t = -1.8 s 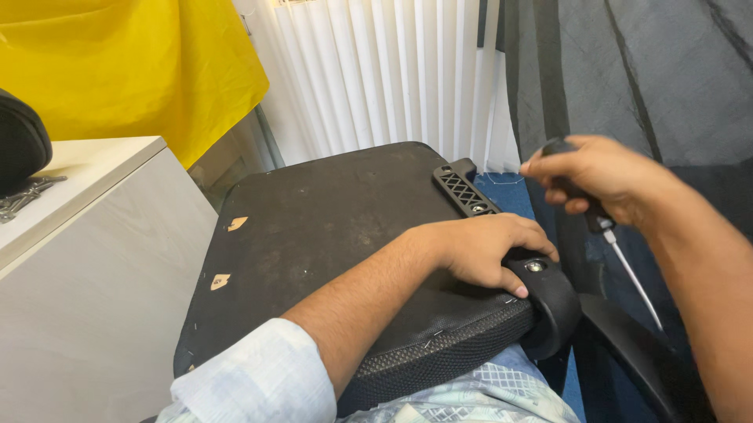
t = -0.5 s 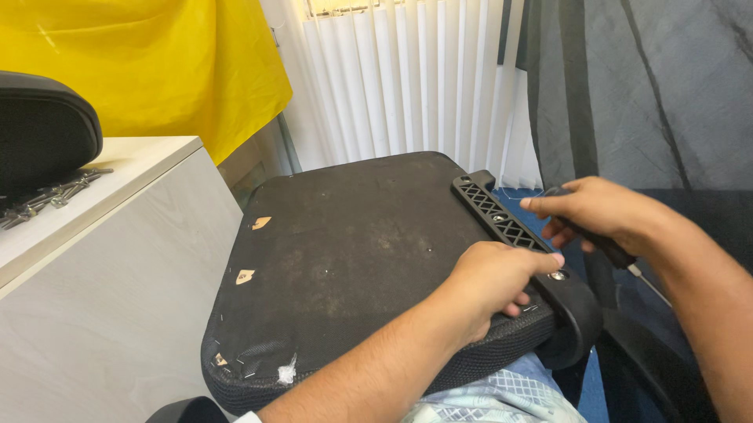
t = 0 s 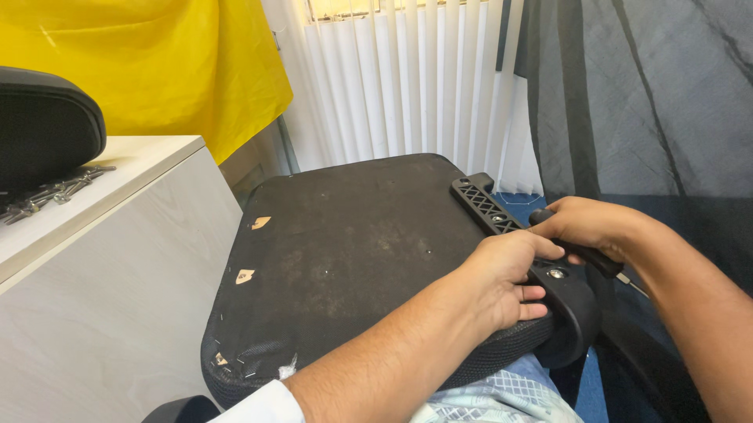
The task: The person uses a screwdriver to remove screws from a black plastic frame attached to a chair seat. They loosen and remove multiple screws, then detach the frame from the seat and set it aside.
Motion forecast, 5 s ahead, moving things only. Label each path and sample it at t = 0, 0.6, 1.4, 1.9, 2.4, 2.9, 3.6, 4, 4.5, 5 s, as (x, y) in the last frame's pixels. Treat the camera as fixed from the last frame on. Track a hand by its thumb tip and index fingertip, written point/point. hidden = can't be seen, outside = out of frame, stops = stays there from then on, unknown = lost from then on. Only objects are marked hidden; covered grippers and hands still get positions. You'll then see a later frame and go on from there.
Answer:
black-handled screwdriver: (612, 270) (608, 269) (600, 264) (596, 248) (560, 231) (471, 217) (480, 209) (486, 203) (434, 147) (494, 212)
black plastic armrest frame: (513, 230) (513, 233) (521, 234) (529, 219) (498, 217) (426, 218) (403, 227) (395, 219) stops
small silver screw: (555, 274) (555, 274) (568, 263) (562, 251) (520, 249) (428, 247) (389, 259) (382, 255) (375, 250) (372, 250)
left hand: (559, 250)/(539, 252) (548, 254)/(569, 268) (566, 257)/(575, 261) (560, 245)/(568, 250) (519, 241)/(535, 243) (437, 243)/(448, 242) (413, 246)/(426, 247) (394, 229)/(406, 228) (394, 236)/(407, 236) (398, 238)/(409, 239)
right hand: (526, 235)/(536, 243) (524, 235)/(528, 242) (510, 226)/(525, 246) (520, 206)/(527, 221) (476, 201)/(497, 197) (395, 210)/(421, 184) (396, 210)/(405, 203) (420, 140)/(407, 120) (382, 70)/(389, 54) (399, 187)/(407, 199)

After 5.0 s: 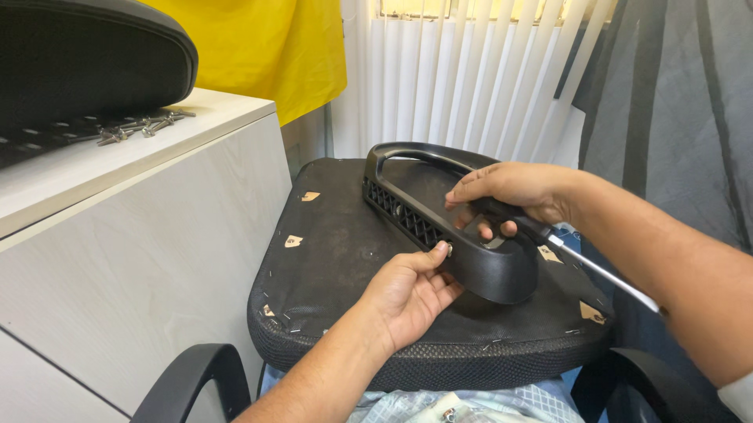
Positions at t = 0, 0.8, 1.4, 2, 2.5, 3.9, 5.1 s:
black-handled screwdriver: (544, 235) (514, 229) (502, 244) (503, 248) (503, 250) (471, 199) (358, 197)
black plastic armrest frame: (438, 223) (430, 210) (410, 184) (410, 188) (411, 189) (406, 179) (413, 155)
small silver screw: (447, 248) (423, 232) (413, 248) (414, 247) hidden (330, 180) (146, 147)
left hand: (443, 243)/(452, 246) (421, 227)/(429, 232) (411, 243)/(402, 242) (413, 246)/(409, 244) (414, 244)/(405, 259) (330, 182)/(323, 196) (155, 154)/(137, 144)
right hand: (451, 194)/(455, 207) (427, 213)/(428, 204) (414, 231)/(421, 225) (418, 233)/(422, 224) (418, 234)/(422, 223) (391, 175)/(411, 165) (298, 159)/(296, 162)

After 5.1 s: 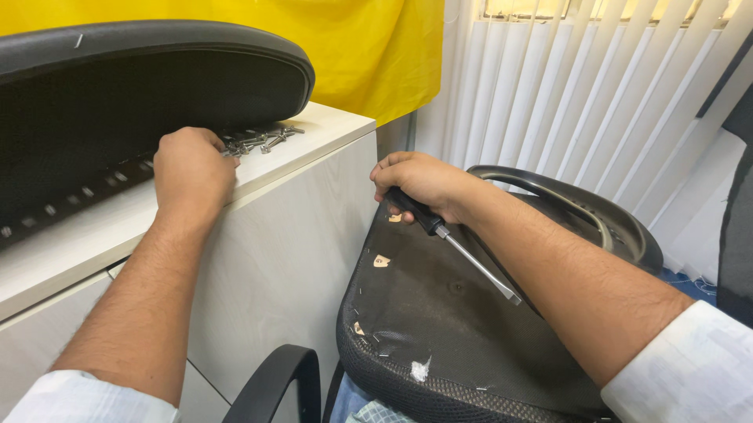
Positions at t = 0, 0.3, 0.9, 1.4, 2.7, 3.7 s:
black-handled screwdriver: (437, 228) (433, 227) (470, 239) (491, 259) (488, 245) (502, 246)
black plastic armrest frame: (553, 217) (553, 217) (571, 248) (602, 253) (500, 171) (435, 229)
left hand: (236, 161)/(221, 150) (343, 164)/(329, 171) (472, 225)/(477, 236) (520, 205)/(516, 255) (454, 210)/(443, 202) (405, 258)/(390, 252)
right hand: (377, 181)/(373, 181) (407, 170)/(411, 159) (503, 215)/(540, 188) (546, 256)/(551, 241) (473, 248)/(473, 238) (490, 246)/(489, 245)

